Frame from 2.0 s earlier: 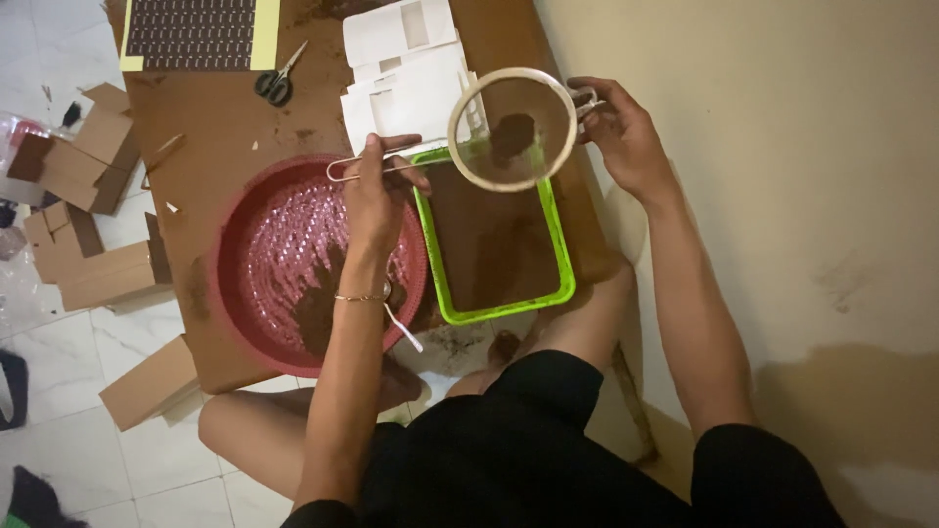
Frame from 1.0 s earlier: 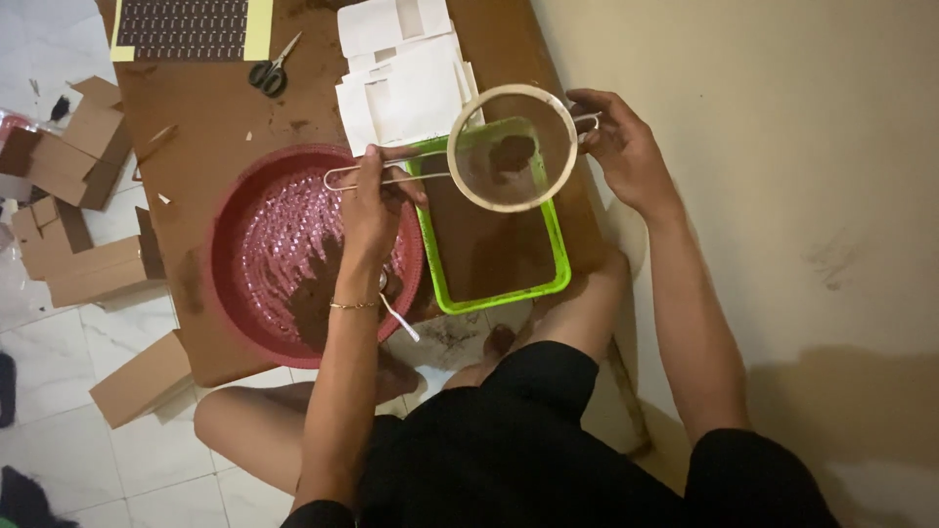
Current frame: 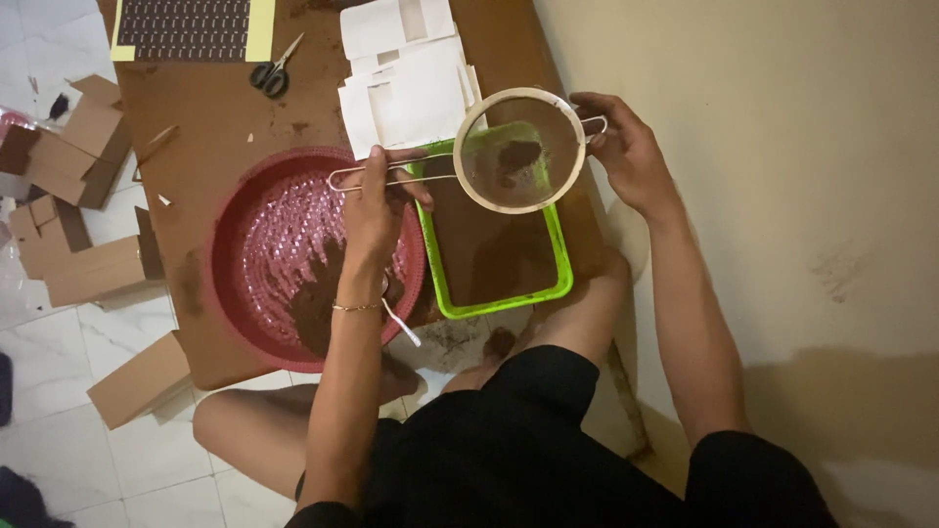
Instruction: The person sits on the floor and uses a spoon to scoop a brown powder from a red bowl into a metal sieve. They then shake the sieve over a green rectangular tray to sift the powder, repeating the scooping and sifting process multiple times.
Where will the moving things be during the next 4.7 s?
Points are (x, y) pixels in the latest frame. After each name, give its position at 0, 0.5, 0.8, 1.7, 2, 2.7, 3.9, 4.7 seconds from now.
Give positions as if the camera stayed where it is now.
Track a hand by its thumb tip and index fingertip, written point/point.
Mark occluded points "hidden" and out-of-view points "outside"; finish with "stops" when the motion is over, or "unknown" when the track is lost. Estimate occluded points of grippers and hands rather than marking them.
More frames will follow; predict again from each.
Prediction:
metal sieve with wire handle: (519, 151) (516, 140) (513, 129) (508, 126) (514, 151) (509, 154) (408, 230) (307, 304)
metal spoon: (393, 315) (393, 315) (393, 315) (393, 315) (393, 315) (393, 315) (393, 315) (362, 313)
left hand: (373, 148)/(423, 153) (376, 145)/(421, 149) (372, 145)/(418, 143) (373, 145)/(415, 143) (368, 153)/(415, 150) (361, 169)/(410, 164) (311, 286)/(342, 259) (270, 394)/(286, 362)
right hand: (587, 134)/(575, 100) (598, 127)/(575, 97) (598, 123)/(575, 94) (588, 127)/(570, 97) (588, 124)/(571, 97) (582, 137)/(563, 105) (507, 280)/(499, 264) (419, 325)/(426, 309)

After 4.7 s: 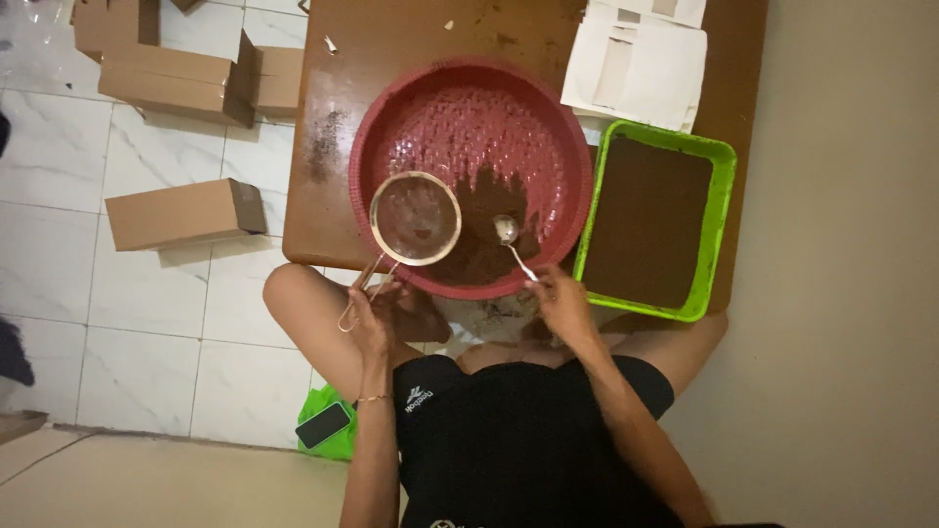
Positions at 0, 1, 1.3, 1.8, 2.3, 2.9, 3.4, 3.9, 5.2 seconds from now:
metal sieve with wire handle: (415, 219) (431, 211) (455, 208) (458, 211) (459, 215) (432, 232) (455, 248) (464, 256) (452, 236)
metal spoon: (518, 257) (533, 217) (487, 227) (508, 227) (496, 230) (467, 155) hidden hidden (530, 191)
left hand: (345, 294)/(365, 267) (357, 280)/(381, 258) (378, 274)/(403, 250) (383, 275)/(407, 251) (383, 278)/(410, 253) (344, 291)/(376, 269) (365, 280)/(397, 268) (368, 279)/(401, 268) (360, 283)/(391, 264)
right hand: (526, 288)/(533, 275) (562, 250)/(560, 241) (526, 251)/(519, 241) (547, 253)/(535, 236) (537, 256)/(523, 240) (491, 167)/(485, 159) (488, 191)/(472, 187) (483, 199)/(467, 203) (567, 213)/(564, 203)

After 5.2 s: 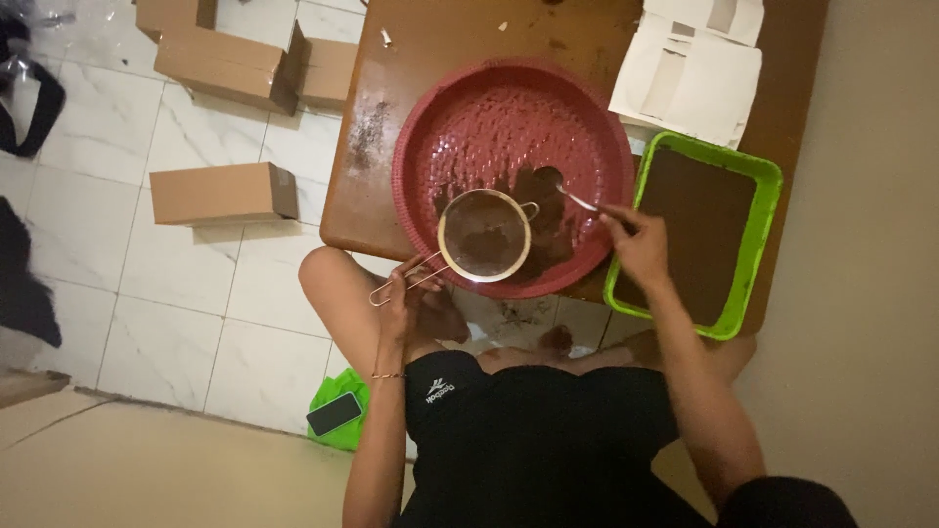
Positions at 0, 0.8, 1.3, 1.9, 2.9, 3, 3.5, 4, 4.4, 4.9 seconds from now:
metal sieve with wire handle: (484, 235) (494, 227) (492, 229) (460, 216) (460, 224) (461, 226) (477, 224) (483, 231) (479, 220) (573, 240)
metal spoon: (574, 197) (545, 234) (561, 232) (607, 211) (601, 191) (599, 204) (603, 227) (572, 273) (590, 273) (617, 304)
left hand: (390, 271)/(420, 256) (404, 275)/(426, 255) (406, 281)/(427, 259) (381, 282)/(402, 258) (379, 284)/(403, 262) (380, 288)/(404, 266) (392, 280)/(414, 259) (395, 283)/(418, 262) (400, 280)/(420, 257) (473, 265)/(497, 251)
right hand: (602, 223)/(600, 212) (576, 261)/(563, 247) (582, 263)/(580, 252) (625, 247)/(611, 224) (618, 219)/(604, 199) (622, 237)/(606, 216) (626, 267)/(611, 242) (584, 304)/(572, 288) (577, 299)/(578, 277) (662, 280)/(670, 250)

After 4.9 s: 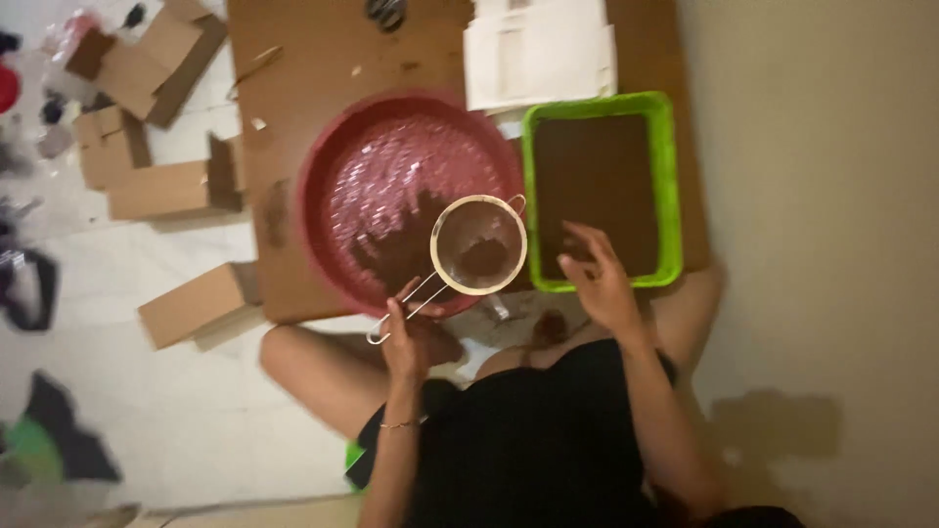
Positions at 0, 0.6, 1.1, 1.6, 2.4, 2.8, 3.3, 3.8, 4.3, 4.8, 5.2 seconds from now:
metal sieve with wire handle: (478, 245) (593, 197) (598, 188) (603, 181) (633, 173) (636, 168) (630, 179) (635, 177) (646, 152) (646, 145) (647, 135)
left hand: (384, 302)/(411, 280) (461, 211)/(513, 242) (471, 204)/(513, 206) (473, 191)/(514, 192) (506, 176)/(535, 179) (513, 176)/(541, 180) (507, 174)/(537, 182) (513, 162)/(542, 174) (522, 141)/(548, 151) (516, 125)/(548, 136) (517, 118)/(550, 131)
right hand: (563, 258)/(565, 224) (659, 177)/(676, 138) (673, 165)/(674, 128) (688, 159)/(683, 119) (713, 151)/(704, 115) (723, 152)/(702, 117) (729, 157)/(710, 115) (731, 159)/(711, 116) (715, 148)/(713, 109) (724, 135)/(717, 94) (737, 128)/(720, 89)

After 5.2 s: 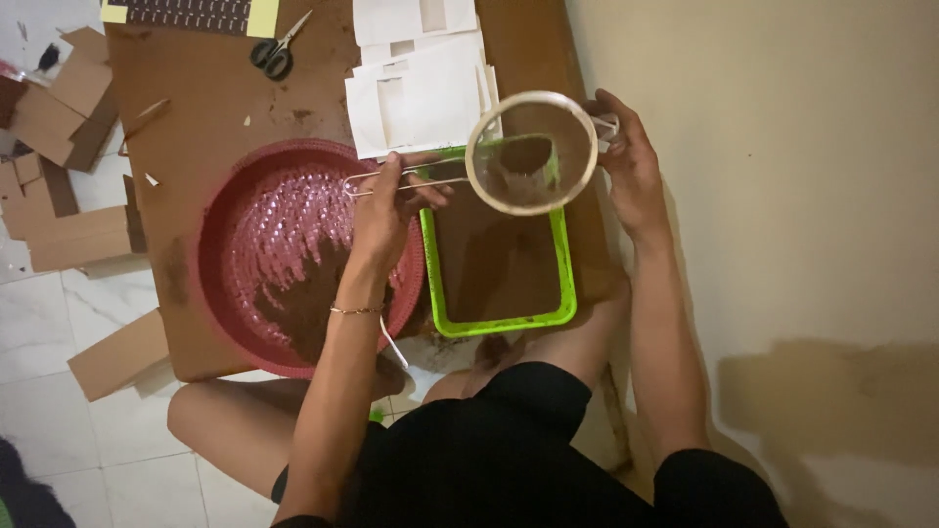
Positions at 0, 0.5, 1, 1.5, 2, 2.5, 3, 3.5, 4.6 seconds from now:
metal sieve with wire handle: (531, 153) (533, 149) (527, 131) (520, 131) (496, 139) (472, 139) (476, 159) (476, 173) (492, 254)
left hand: (389, 153)/(436, 158) (391, 148)/(435, 152) (382, 146)/(431, 143) (371, 155)/(419, 145) (344, 166)/(396, 155) (325, 174)/(373, 156) (325, 183)/(377, 182) (325, 196)/(373, 185) (370, 244)/(399, 248)
right hand: (611, 140)/(599, 96) (611, 128)/(600, 86) (605, 122)/(590, 79) (602, 105)/(587, 64) (580, 108)/(558, 56) (552, 108)/(544, 53) (539, 127)/(539, 67) (546, 163)/(545, 110) (559, 245)/(553, 203)

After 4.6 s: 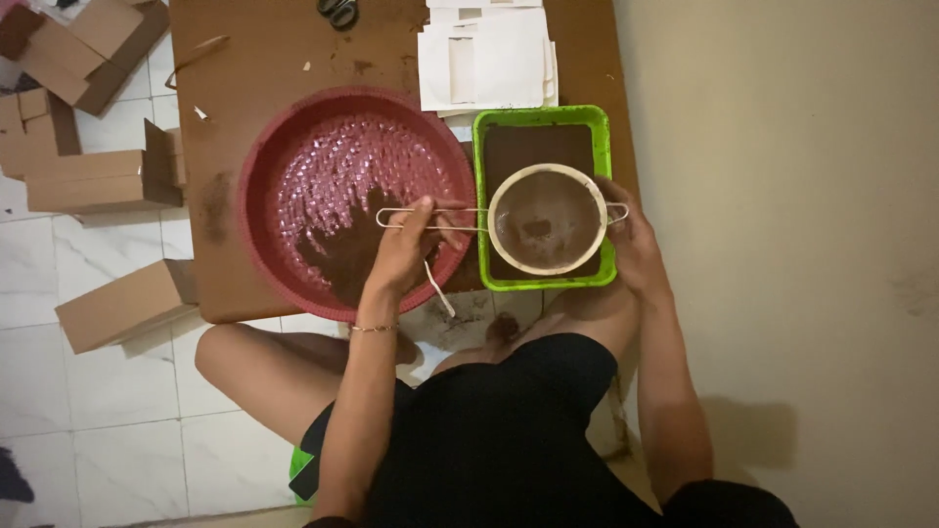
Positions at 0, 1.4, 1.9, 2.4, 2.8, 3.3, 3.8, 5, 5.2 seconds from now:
metal sieve with wire handle: (547, 219) (569, 228) (481, 203) (343, 235) (333, 240) stops
metal spoon: (434, 285) (434, 285) (434, 285) (434, 285) (417, 276) (415, 286) (398, 242) (379, 227) (395, 253)
left hand: (429, 195)/(455, 204) (453, 206)/(487, 210) (380, 215)/(413, 207) (263, 295)/(295, 273) (270, 312)/(294, 287) stops
right hand: (612, 216)/(601, 181) (645, 243)/(628, 211) (593, 228)/(584, 205) (413, 315)/(467, 282) (418, 302)/(427, 294) (423, 312)/(422, 302) (416, 269)/(411, 257) (404, 248)/(414, 261) (418, 280)/(419, 276)

